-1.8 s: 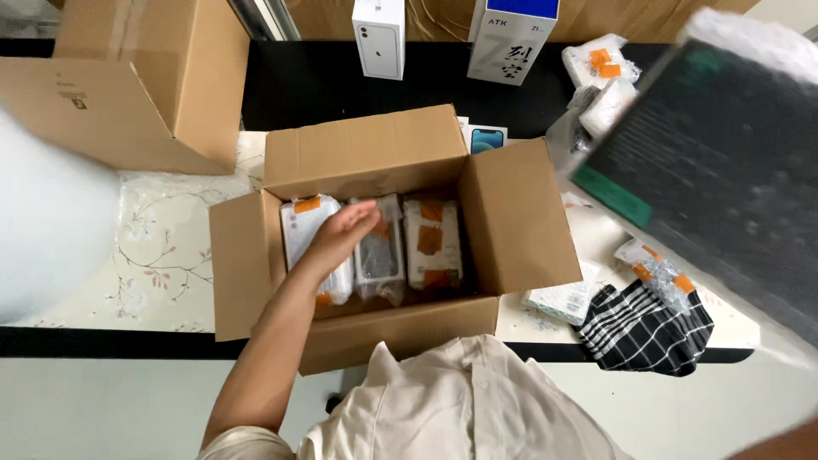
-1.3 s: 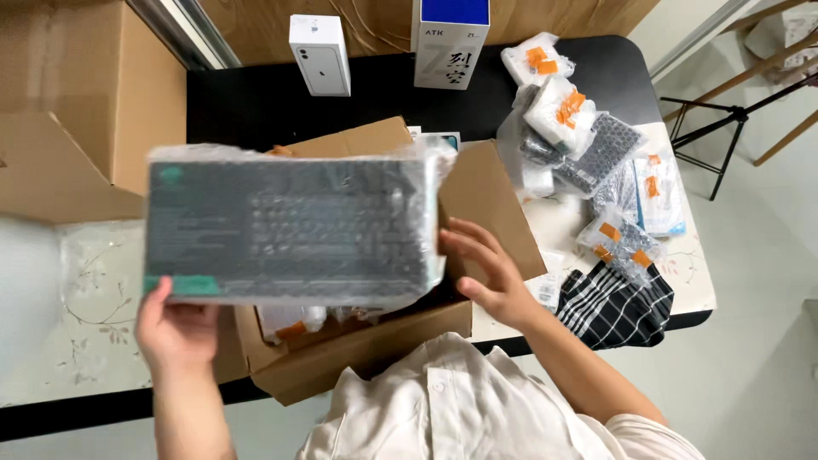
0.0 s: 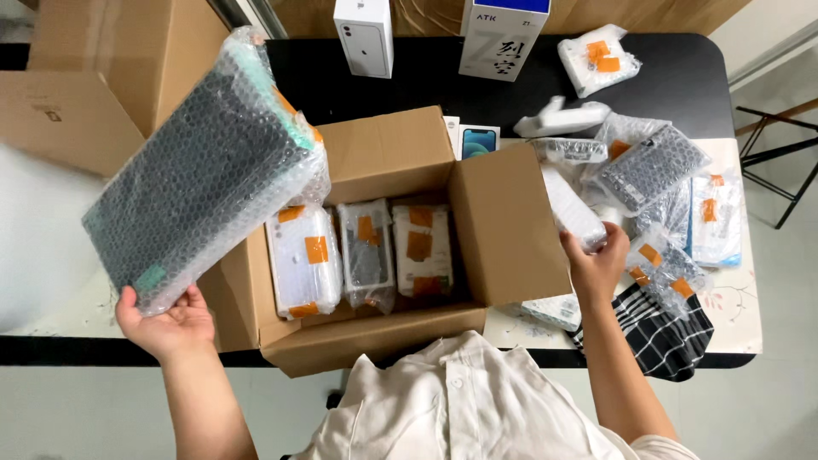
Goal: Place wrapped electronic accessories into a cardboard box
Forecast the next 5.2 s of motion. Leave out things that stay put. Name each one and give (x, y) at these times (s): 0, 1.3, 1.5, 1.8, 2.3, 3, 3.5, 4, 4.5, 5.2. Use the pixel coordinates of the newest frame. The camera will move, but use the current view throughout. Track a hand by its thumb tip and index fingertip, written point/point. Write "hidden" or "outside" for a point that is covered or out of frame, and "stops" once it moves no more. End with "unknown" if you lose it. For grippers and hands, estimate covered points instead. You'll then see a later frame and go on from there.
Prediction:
bubble-wrapped black keyboard box: (207, 179) (258, 172) (261, 167) (258, 164) (270, 171) (290, 172) (291, 177) (286, 177) (276, 181) (274, 165)
bubble-wrapped white phone box: (571, 208) (353, 270) (354, 260) (368, 251) (365, 261) (350, 256) stops
wrapped white rectangular box with orange tape: (422, 249) (422, 249) (422, 249) (422, 249) (422, 249) (422, 249) (422, 249) (418, 226) (427, 212) (621, 295)
left hand: (128, 291)/(145, 274) (150, 265)/(181, 264) (153, 259)/(182, 259) (152, 257)/(181, 257) (169, 254)/(194, 255) (198, 254)/(219, 254) (202, 257)/(220, 260) (197, 251)/(214, 256) (185, 245)/(202, 253) (189, 251)/(205, 232)
right hand: (570, 233)/(598, 229) (384, 309)/(349, 258) (371, 276)/(360, 247) (388, 204)/(382, 205) (378, 225)/(386, 214) (366, 294)/(371, 216) (361, 281)/(365, 211) (409, 275)/(409, 218) (418, 250)/(418, 219) (645, 318)/(660, 290)

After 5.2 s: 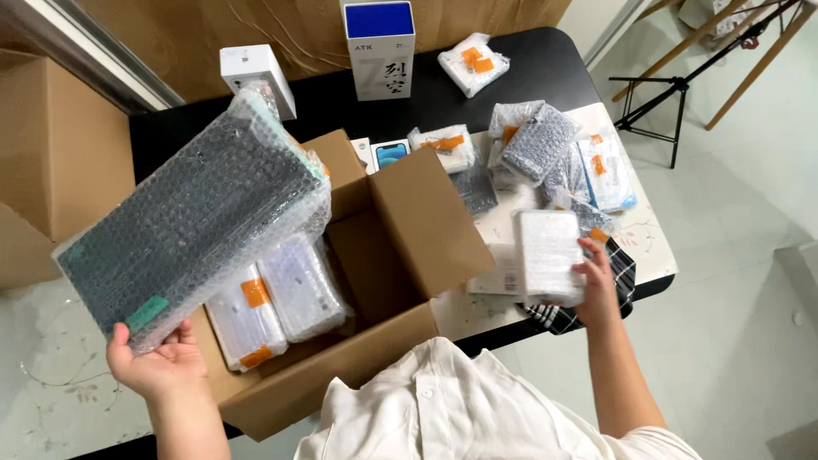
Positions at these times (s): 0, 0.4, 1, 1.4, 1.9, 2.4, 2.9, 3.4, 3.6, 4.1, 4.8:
bubble-wrapped black keyboard box: (194, 224) (209, 207) (206, 225) (196, 234) (174, 233) (161, 255) (248, 256) (167, 236) (194, 241) (209, 242) (196, 236)
wrapped white rectangular box with orange tape: (550, 256) (514, 243) (516, 253) stops
wrapped blue and white adapter box: (603, 171) (603, 171) (608, 169) (668, 149) (372, 273) (377, 248) (451, 209) (374, 276) (351, 267) (348, 285) (338, 274)
left hand: (119, 331)/(135, 309) (143, 317)/(153, 295) (149, 332)/(155, 313) (138, 347)/(147, 325) (102, 349)/(127, 346) (68, 370)/(72, 366) (126, 347)/(131, 341) (78, 353)/(112, 348) (106, 351)/(136, 347) (128, 345)/(146, 348) (110, 342)/(138, 342)
right hand: (575, 269)/(580, 242) (532, 245)/(526, 241) (594, 190)/(635, 180) (657, 172)/(674, 180) (382, 270)/(386, 230) (390, 260)/(401, 215) (468, 237)/(484, 193) (372, 272)/(377, 232) (348, 267)/(351, 228) (341, 286)/(336, 246) (337, 287)/(340, 244)

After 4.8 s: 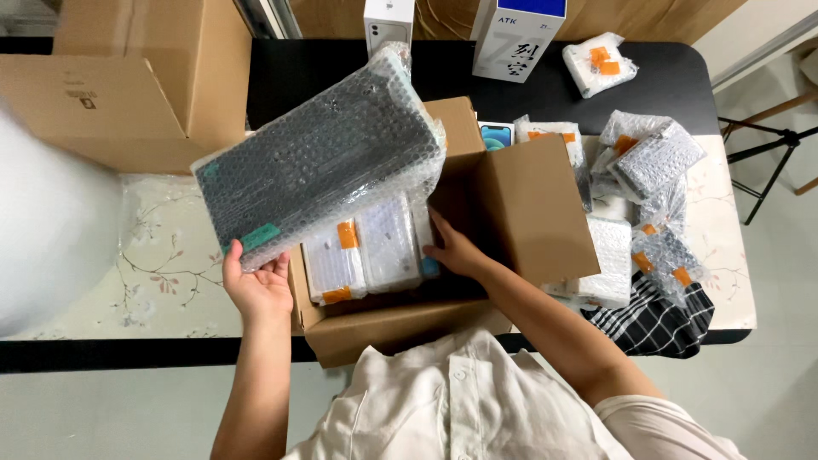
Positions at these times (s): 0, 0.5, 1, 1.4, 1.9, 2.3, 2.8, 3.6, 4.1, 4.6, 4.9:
bubble-wrapped black keyboard box: (320, 164) (319, 162) (316, 167) (302, 169) (303, 166) (308, 166) (312, 167) (309, 169) (297, 172) (287, 173) (284, 176)
wrapped white rectangular box with orange tape: (607, 261) (607, 261) (607, 261) (603, 259) (752, 235) (715, 238) (667, 251) (578, 275) stops
wrapped white square box with orange tape: (550, 139) (550, 139) (550, 139) (550, 139) (550, 139) (550, 139) (550, 139) (550, 139) (550, 139) (556, 135) (617, 148)
left hand: (231, 239)/(246, 248) (236, 236)/(249, 244) (233, 231)/(244, 241) (235, 247)/(243, 235) (245, 254)/(246, 234) (253, 258)/(253, 241) (260, 254)/(259, 238) (262, 252)/(253, 239) (247, 254)/(238, 240) (237, 258)/(230, 245) (230, 262)/(225, 248)
right hand: (422, 248)/(431, 208) (422, 255)/(428, 208) (493, 289)/(476, 244) (604, 258)/(624, 262) (744, 237)/(764, 238) (731, 239)/(720, 249) (650, 278)/(677, 263) (567, 219)/(570, 202) (516, 191)/(513, 172) (561, 159)/(568, 139) (642, 159)/(627, 164)

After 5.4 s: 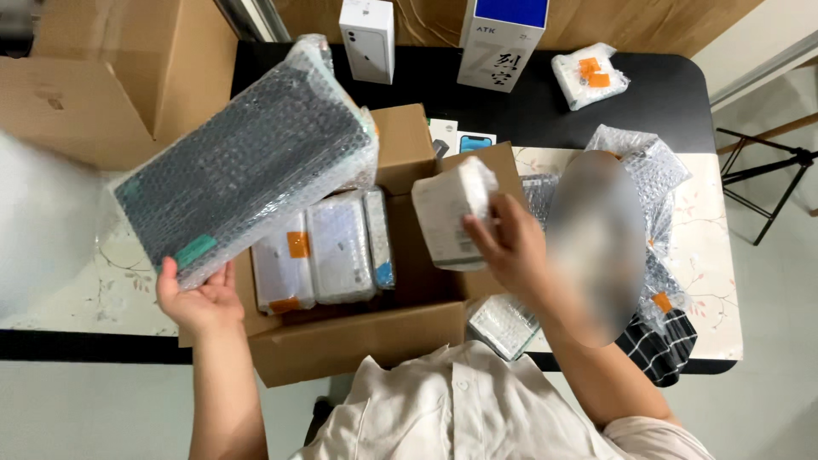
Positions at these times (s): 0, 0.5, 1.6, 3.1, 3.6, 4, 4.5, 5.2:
bubble-wrapped black keyboard box: (245, 166) (275, 175) (279, 179) (276, 184) (279, 185) (281, 186) (281, 186) (273, 185)
wrapped white square box with orange tape: (455, 215) (402, 216) (418, 221) (411, 231) (416, 223) (421, 229) stops
left hand: (167, 260)/(180, 248) (169, 251)/(192, 250) (187, 254)/(189, 264) (186, 254)/(184, 261) (190, 254)/(185, 261) (191, 254)/(185, 260) (190, 255)/(182, 260) (184, 256)/(176, 259)
right hand: (468, 220)/(480, 214) (387, 227)/(405, 206) (411, 224)/(429, 206) (416, 214)/(424, 198) (425, 233)/(433, 214) (432, 241)/(434, 223) (423, 241)/(428, 217) (426, 238)/(425, 215)

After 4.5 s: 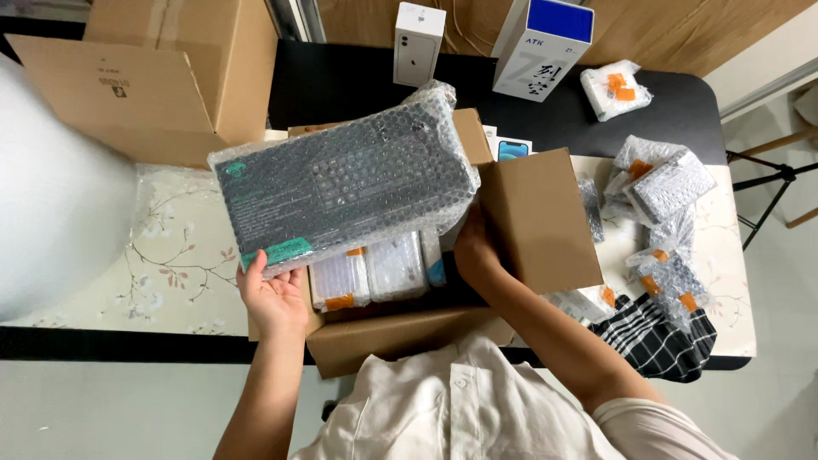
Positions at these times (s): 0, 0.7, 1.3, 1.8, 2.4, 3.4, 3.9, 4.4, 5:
bubble-wrapped black keyboard box: (345, 181) (339, 180) (338, 178) (341, 180) (338, 182) (320, 178) (321, 180) (319, 179) (328, 180)
wrapped white rectangular box with orange tape: (591, 302) (591, 302) (591, 302) (591, 302) (591, 302) (595, 289) (612, 278) stops
wrapped white box with green stripe: (566, 312) (566, 312) (566, 312) (566, 312) (566, 312) (566, 312) (566, 312) (550, 324) (568, 334)
left hand: (258, 248)/(245, 254) (254, 249)/(241, 253) (255, 244)/(243, 250) (259, 244)/(243, 249) (257, 244)/(242, 253) (255, 254)/(258, 238) (258, 256)/(260, 237) (257, 255)/(257, 237) (255, 255)/(262, 246)
right hand: (462, 241)/(467, 217) (460, 238)/(459, 216) (439, 221)/(439, 215) (432, 249)/(429, 235) (460, 257)/(447, 217) (581, 308)/(581, 271) (575, 318)/(572, 291) (551, 357)/(545, 327) (583, 368)/(587, 342)

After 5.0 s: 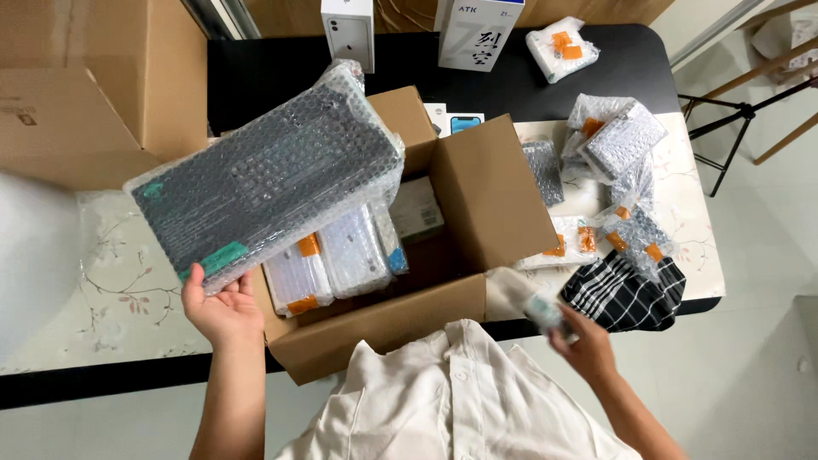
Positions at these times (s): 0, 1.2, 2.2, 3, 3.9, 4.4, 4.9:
wrapped white box with green stripe: (530, 304) (400, 206) (423, 197) (419, 200) (423, 201) (427, 199) (432, 198)
left hand: (197, 269)/(207, 258) (192, 267)/(188, 275) (210, 261)/(194, 271) (215, 259)/(194, 268) stops
right hand: (557, 334)/(557, 309) (429, 228)/(420, 213) (406, 232)/(397, 207) (407, 224)/(404, 200) (414, 219)/(400, 194) (406, 217)/(388, 181) (422, 222)/(415, 194)

